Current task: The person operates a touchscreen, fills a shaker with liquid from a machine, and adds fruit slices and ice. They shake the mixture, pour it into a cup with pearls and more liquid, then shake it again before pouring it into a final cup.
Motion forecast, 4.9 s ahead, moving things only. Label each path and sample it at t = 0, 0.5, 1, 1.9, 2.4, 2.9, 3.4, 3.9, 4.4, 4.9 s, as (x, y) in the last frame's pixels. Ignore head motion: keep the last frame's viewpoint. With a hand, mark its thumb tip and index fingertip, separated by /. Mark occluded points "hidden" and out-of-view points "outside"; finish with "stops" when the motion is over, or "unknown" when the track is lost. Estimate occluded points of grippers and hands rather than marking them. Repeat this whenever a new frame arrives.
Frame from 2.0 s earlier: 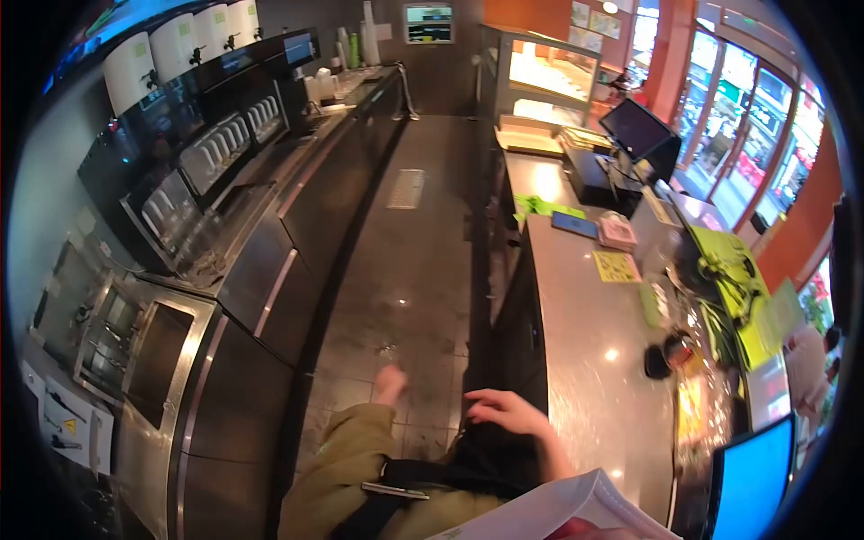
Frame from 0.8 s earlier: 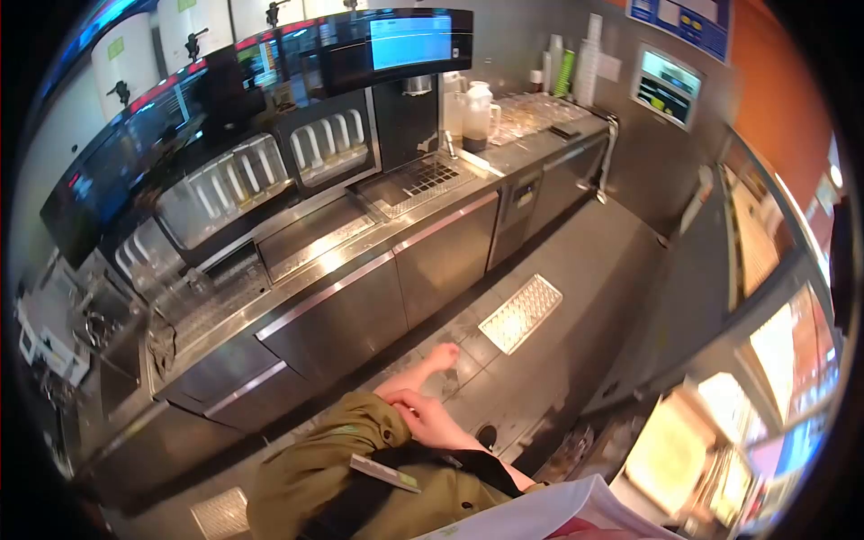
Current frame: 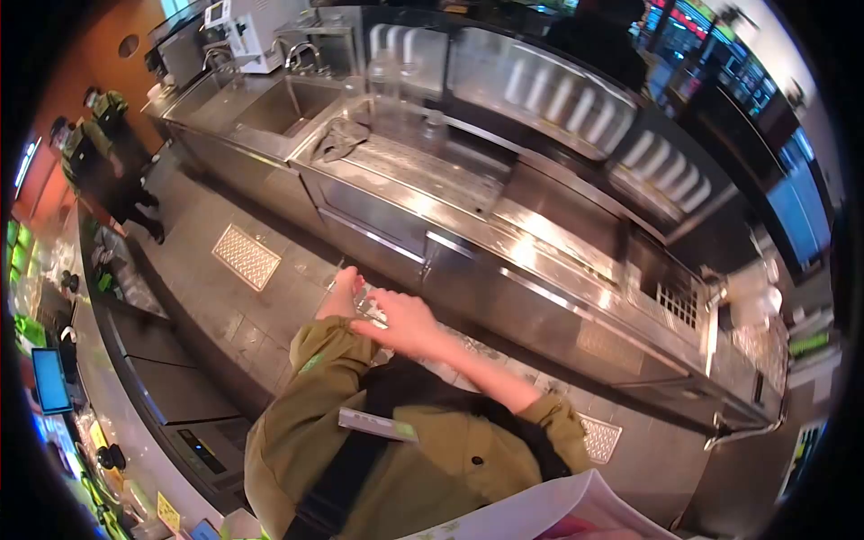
clear plastic shaker: hidden (405, 104) (482, 179) (719, 266) (733, 259) (725, 257) (724, 260) (724, 259) (722, 259) (711, 265)
left hand: (354, 268)/(357, 272) (292, 366)/(296, 367) (393, 147)/(412, 158) (747, 264)/(743, 227) (755, 266)/(757, 233) (745, 261)/(744, 230) (746, 262)/(746, 234) (746, 265)/(746, 235) (744, 266)/(745, 232) (731, 272)/(727, 232)
right hand: (360, 329)/(370, 304) (392, 77)/(420, 61) (461, 171)/(482, 129) (768, 348)/(782, 338) (805, 260)/(814, 264) (686, 347)/(701, 338) stops

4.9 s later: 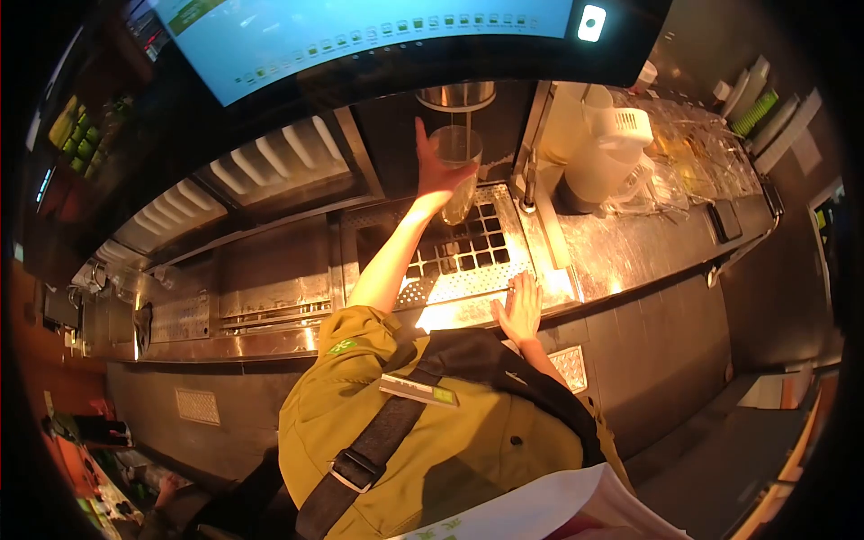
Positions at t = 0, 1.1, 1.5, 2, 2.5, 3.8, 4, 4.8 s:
left hand: (474, 168)/(416, 121) (498, 243)/(460, 239) (504, 412)/(499, 403) (693, 314)/(686, 311) (736, 315)/(729, 310) (809, 133)/(807, 127) unknown
right hand: (498, 301)/(518, 276) (656, 321)/(665, 308) (658, 297)/(667, 272) (722, 307)/(715, 298) (771, 318)/(769, 315) (778, 218)/(778, 217) stops

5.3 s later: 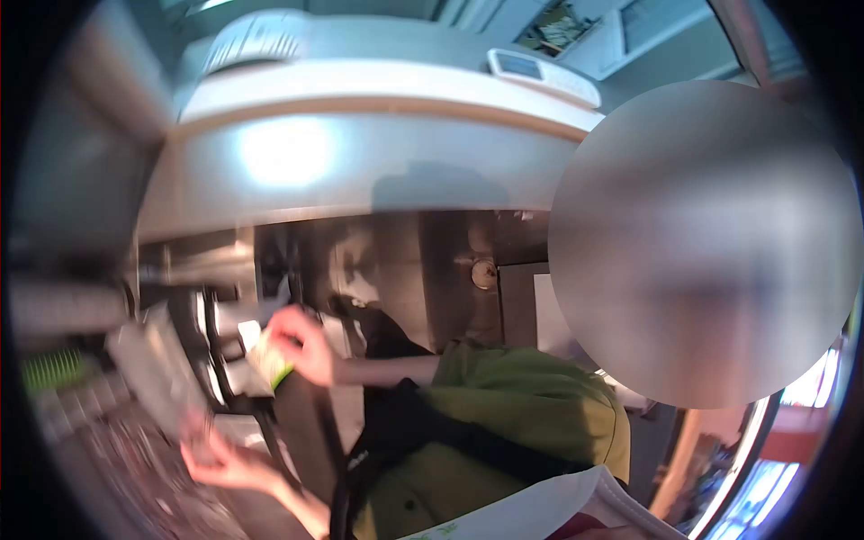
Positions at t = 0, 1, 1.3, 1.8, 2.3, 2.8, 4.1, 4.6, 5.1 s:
translucent plastic serving cup: (159, 367) outside outside outside outside outside outside outside outside
white and green order label: (267, 355) outside outside outside outside outside outside hidden hidden
left hand: (203, 433)/(181, 446) outside outside outside outside outside outside outside outside
right hand: (274, 341)/(274, 330) outside outside outside outside outside outside outside unknown

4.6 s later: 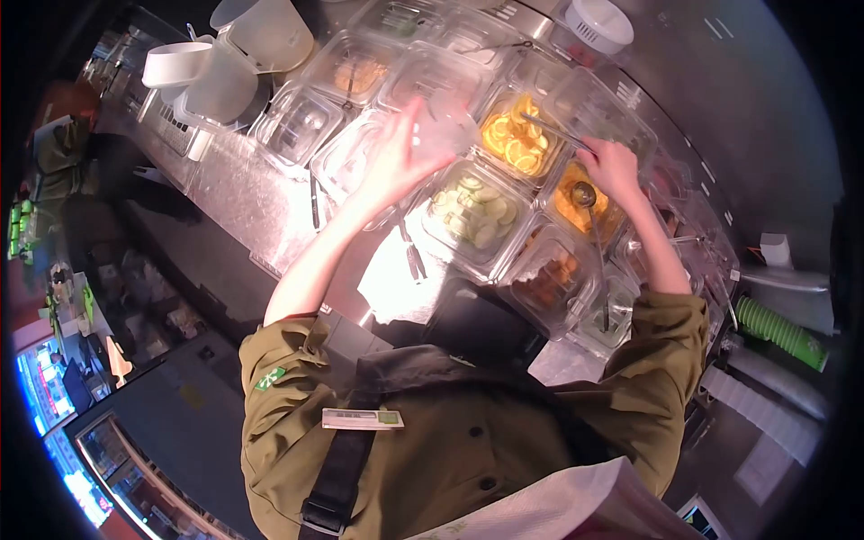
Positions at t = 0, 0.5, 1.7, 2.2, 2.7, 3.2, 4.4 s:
translucent plastic serving cup: (435, 139) (517, 134) (463, 120) (436, 122) (490, 122) (426, 144) (342, 240)
metal tongs: (559, 131) (577, 128) (575, 122) (534, 139) (579, 121) (524, 151) hidden
orange slices: (524, 111) (510, 138) (509, 97) (420, 127) (487, 128) (426, 132) (339, 244)
left hand: (449, 159)/(417, 98) (506, 170)/(499, 94) (463, 153)/(447, 92) (437, 148)/(417, 91) (488, 153)/(469, 93) (450, 165)/(387, 111) (367, 260)/(326, 208)
right hand: (582, 152)/(585, 145) (626, 148)/(635, 133) (605, 147)/(605, 132) (560, 151)/(558, 145) (625, 145)/(621, 129) (543, 201)/(560, 183) (515, 237)/(515, 222)

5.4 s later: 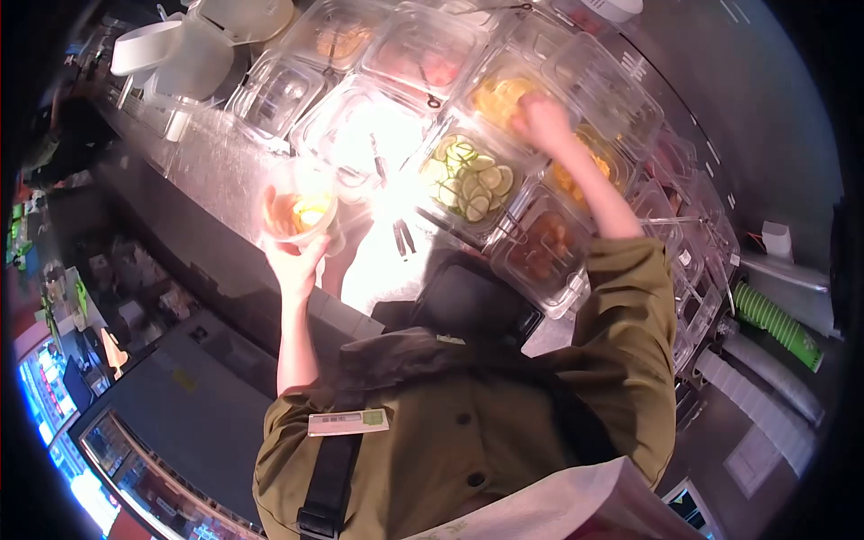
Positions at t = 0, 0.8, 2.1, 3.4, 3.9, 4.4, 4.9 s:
translucent plastic serving cup: (301, 205) (278, 210) (85, 292) (77, 94) (97, 50) stops
clear orange-slice container lid: (610, 97) (519, 101) hidden hidden hidden hidden hidden
clear lime-slice container lid: (510, 99) (466, 178) hidden hidden hidden hidden hidden
orange slices: (308, 212) (275, 218) (105, 293) (84, 97) (102, 56) (108, 50) (110, 47)
left hand: (331, 238)/(272, 189) (304, 237)/(247, 202) (76, 297)/(80, 262) (87, 207)/(91, 202) (121, 217)/(125, 217) (135, 231)/(139, 233) (124, 212)/(129, 215)
right hand: (517, 122)/(521, 115) (522, 123)/(527, 114) (92, 273)/(93, 264) (83, 100)/(86, 82) (99, 54)/(105, 41) (105, 52)/(111, 37) (110, 63)/(117, 49)

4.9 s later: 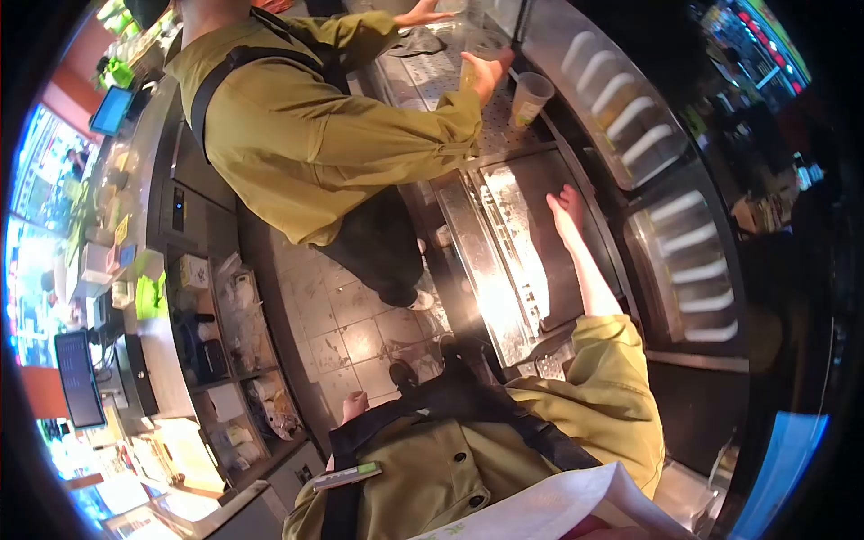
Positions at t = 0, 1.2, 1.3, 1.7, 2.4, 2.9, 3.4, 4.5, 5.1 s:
clear plastic shaker: (483, 70) (483, 70) (483, 70) (483, 70) (483, 70) (483, 70) (471, 52) (449, 61) (439, 32)
steel sliding ice bin lid: (553, 236) (551, 226) (557, 220) (562, 178) (562, 178) (562, 178) (562, 178) (549, 208) (463, 82)
metal ice scoop: hidden hidden hidden (494, 203) (525, 210) (548, 127) (530, 52) hidden hidden
clear shaker lid: hidden hidden hidden hidden hidden hidden hidden (484, 75) (446, 3)
left hand: (364, 393)/(364, 393) (355, 275)/(358, 271) (367, 255)/(370, 252) (368, 269)/(367, 269) (390, 104)/(390, 100) (484, 60)/(490, 19) (482, 59)/(480, 9) (504, 77)/(492, 63) (461, 26)/outside
right hand: (548, 196)/(566, 184) (538, 304)/(556, 285) (553, 297)/(572, 278) (498, 213)/(515, 208) (538, 218)/(541, 223) (576, 139)/(575, 147) (562, 56)/(573, 64) (512, 237)/(518, 243) (441, 1)/outside

